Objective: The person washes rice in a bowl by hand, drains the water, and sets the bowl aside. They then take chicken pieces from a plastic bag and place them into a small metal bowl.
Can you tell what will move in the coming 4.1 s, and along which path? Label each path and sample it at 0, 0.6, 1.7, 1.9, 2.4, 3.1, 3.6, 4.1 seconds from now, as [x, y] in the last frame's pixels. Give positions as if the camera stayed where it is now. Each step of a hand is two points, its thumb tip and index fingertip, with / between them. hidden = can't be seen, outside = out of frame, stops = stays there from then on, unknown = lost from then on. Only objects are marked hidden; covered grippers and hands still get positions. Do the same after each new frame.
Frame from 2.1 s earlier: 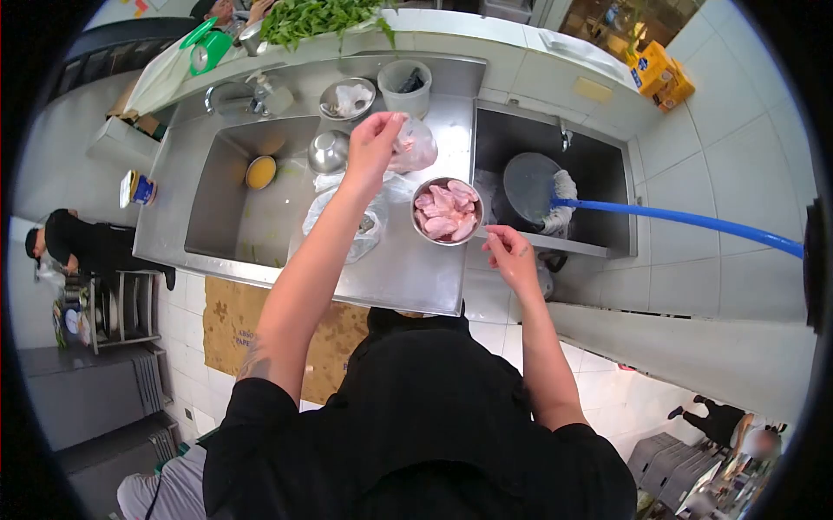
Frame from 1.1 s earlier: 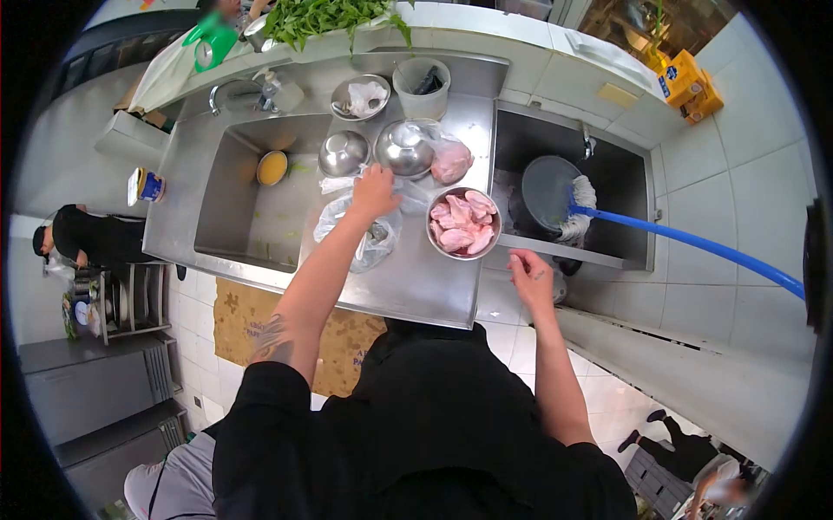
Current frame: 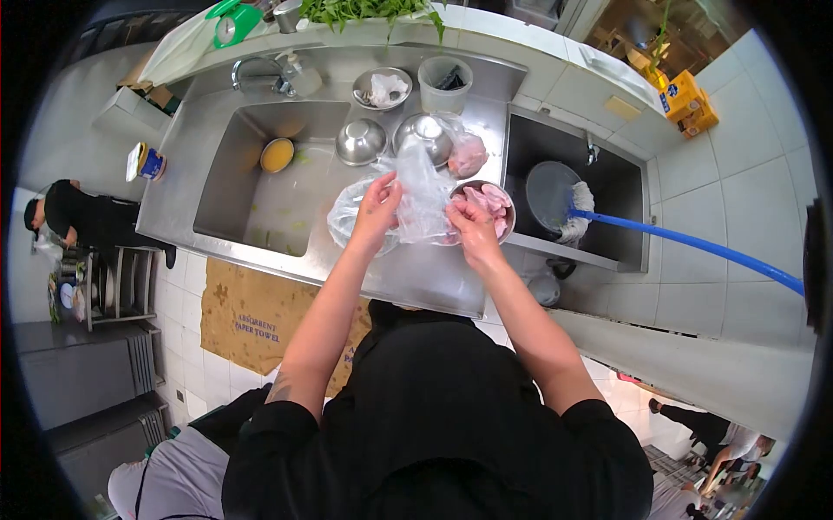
small clear plastic bag: [420, 201] [416, 231] [395, 256] [402, 259] [453, 256] [457, 253] [432, 252] [422, 246]
handful of raw chicken pieces: hidden hidden hidden [491, 194] [500, 202] [471, 206] [482, 253] [447, 248]
left hand: [398, 186]/[399, 179] [411, 236]/[404, 229] [373, 252]/[375, 250] [380, 254]/[385, 252] [462, 233]/[452, 245] [459, 229]/[454, 236] [417, 237]/[423, 239] [410, 229]/[415, 226]
right hand: [448, 209]/[444, 211] [418, 252]/[425, 236] [466, 195]/[474, 184] [497, 182]/[492, 175] [505, 198]/[504, 197] [467, 200]/[474, 194] [475, 229]/[469, 229] [447, 222]/[438, 236]

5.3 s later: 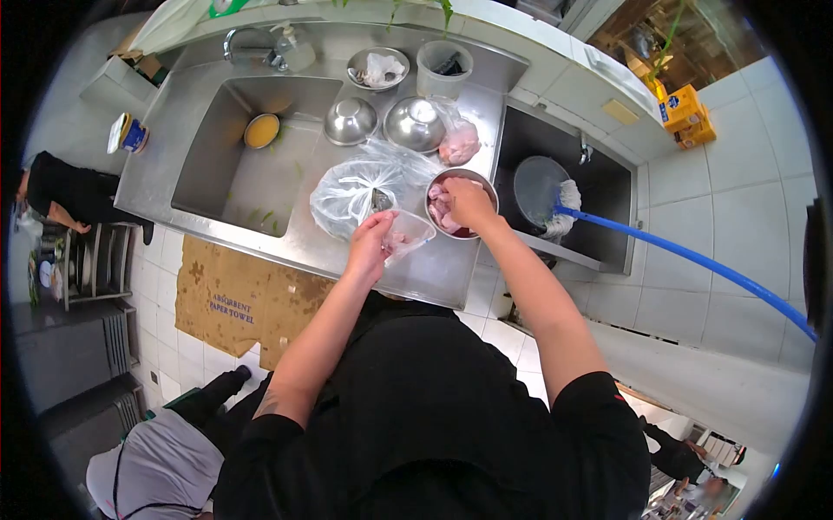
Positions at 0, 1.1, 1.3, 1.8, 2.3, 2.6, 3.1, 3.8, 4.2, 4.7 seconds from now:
small clear plastic bag: [406, 234] [385, 254] [383, 253] [377, 247] [378, 247] [377, 247] [386, 246] stops
handful of raw chicken pieces: [397, 243] [384, 259] [382, 257] [380, 251] [381, 250] stops
handful of raw chicken pieces: hidden hidden hidden hidden hidden hidden hidden [459, 191] [470, 206] [464, 208]
left hand: [388, 216]/[395, 214] [368, 241]/[378, 236] [363, 239]/[374, 234] [355, 231]/[366, 227] [354, 230]/[365, 226] [354, 231]/[364, 227] [363, 230]/[374, 227] stops
right hand: [448, 195]/[448, 192] [457, 205]/[460, 190] [465, 201]/[471, 189] [497, 176]/[493, 177] [476, 176]/[476, 173] [471, 188]/[474, 174] [444, 213]/[450, 178] [465, 195]/[461, 181] [478, 201]/[475, 189] [470, 201]/[474, 193]

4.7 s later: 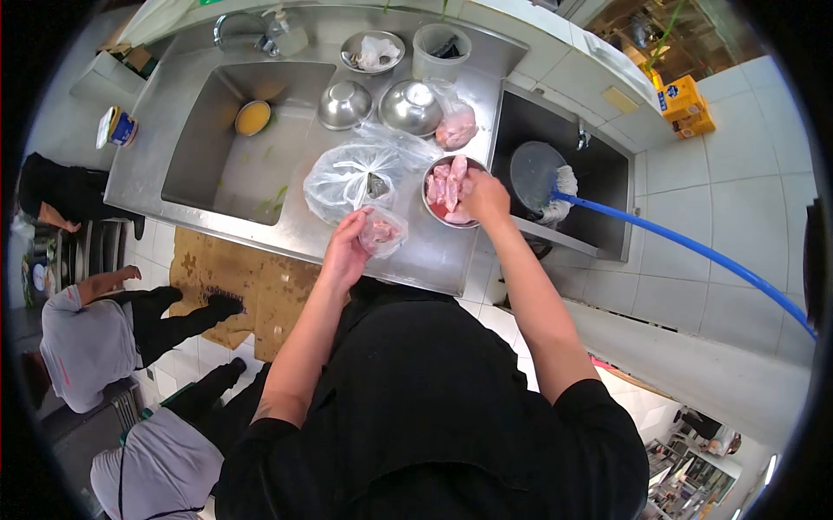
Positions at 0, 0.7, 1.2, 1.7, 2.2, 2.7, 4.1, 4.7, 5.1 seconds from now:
small clear plastic bag: [381, 231] [376, 236] [371, 240] [377, 230] [369, 227] [374, 228] [417, 131] [444, 138] [444, 138]
small clear plastic bag: hidden hidden hidden hidden hidden hidden hidden [403, 149] [391, 133]
handful of raw chicken pieces: [462, 192] [466, 182] [469, 179] [448, 184] [372, 219] [369, 232] hidden hidden hidden
left hand: [360, 214]/[370, 209] [352, 220]/[361, 214] [347, 223]/[357, 216] [352, 213]/[364, 205] [347, 213]/[354, 203] [348, 217]/[357, 211] [392, 109]/[402, 105] [402, 108]/[394, 101] [377, 116]/[367, 113]
right hand: [468, 185]/[472, 177] [469, 171]/[467, 182] [464, 178]/[473, 178] [441, 185]/[440, 172] [377, 208]/[374, 197] [458, 179]/[454, 165] [509, 203]/[503, 201] [493, 166]/[495, 157] [486, 209]/[492, 196]

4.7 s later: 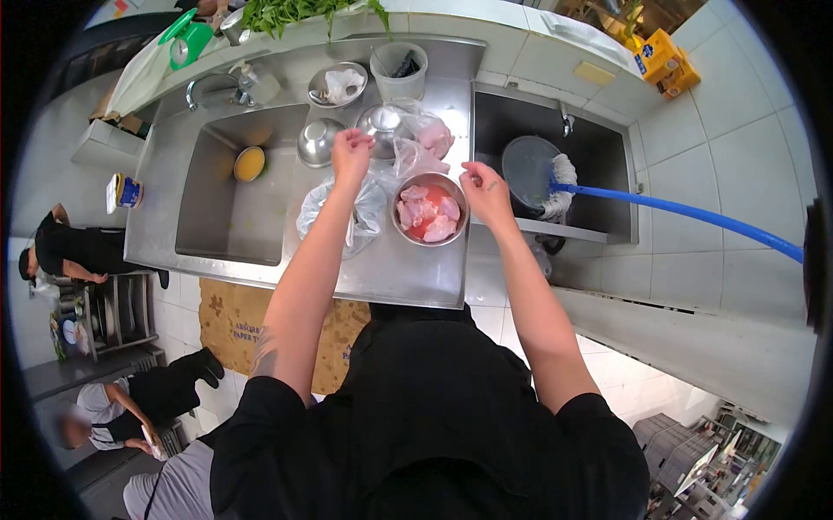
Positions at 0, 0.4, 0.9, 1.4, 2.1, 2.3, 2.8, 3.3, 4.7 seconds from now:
small clear plastic bag: [377, 175] [364, 162] [369, 208] [358, 217] [368, 240] [367, 250] [364, 255] [381, 262] [380, 251]
handful of raw chicken pieces: hidden hidden hidden hidden hidden hidden [410, 210] [415, 204] [396, 239]
left hand: [367, 137]/[360, 132] [349, 148]/[340, 147] [368, 243]/[369, 234] [328, 237]/[331, 228] [348, 240]/[353, 239] [346, 244]/[353, 247] [337, 247]/[351, 239] [363, 251]/[371, 243] [368, 233]/[377, 228]
right hand: [463, 176]/[465, 166] [467, 220]/[472, 205] [378, 207]/[377, 205] [369, 218]/[362, 220] [386, 228]/[380, 234] [383, 227]/[379, 236] [420, 210]/[413, 197] [423, 198]/[418, 185] [392, 236]/[385, 233]

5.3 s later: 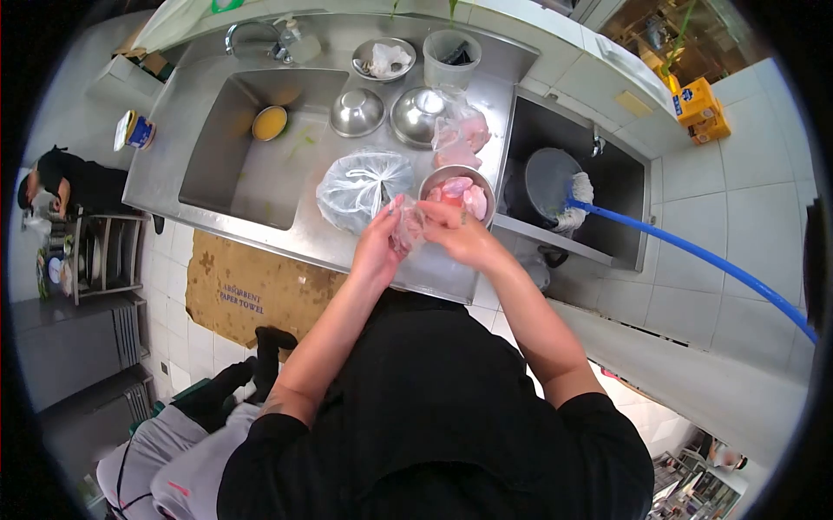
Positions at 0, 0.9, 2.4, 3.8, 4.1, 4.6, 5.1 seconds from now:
small clear plastic bag: [407, 226] [393, 236] [388, 245] stops
handful of raw chicken pieces: [407, 230] [393, 240] stops
left hand: [396, 209]/[402, 194] [375, 224]/[382, 209] [369, 232]/[378, 218] [368, 225]/[379, 216] [370, 222]/[381, 213] [366, 223]/[377, 215] [364, 225]/[374, 218]
right hand: [426, 228]/[420, 203] [462, 186]/[455, 173] [439, 213]/[438, 203] [449, 204]/[446, 200] [438, 215]/[434, 207] [453, 214]/[446, 204] [451, 190]/[451, 194]

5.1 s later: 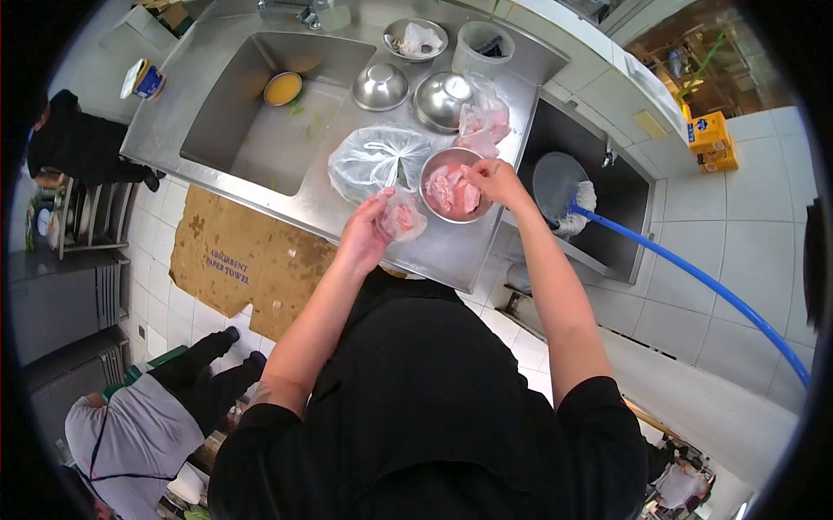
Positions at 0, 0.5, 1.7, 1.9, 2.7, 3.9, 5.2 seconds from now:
small clear plastic bag: [404, 218] [399, 214] [428, 228] [429, 230] [407, 222] [403, 212] [387, 214]
handful of raw chicken pieces: [456, 186] [456, 187] [451, 188] [452, 189] [461, 186] [438, 191] [383, 220]
left hand: [382, 197]/[392, 192] [378, 193]/[388, 188] [437, 207]/[428, 213] [435, 208]/[429, 214] [402, 194]/[407, 201] [398, 194]/[400, 173] [373, 191]/[378, 175]
right hand: [469, 177]/[468, 181] [467, 168]/[473, 166] [446, 185]/[444, 180] [456, 168]/[448, 172] [481, 172]/[475, 171] [437, 187]/[428, 185] [444, 197]/[449, 174]

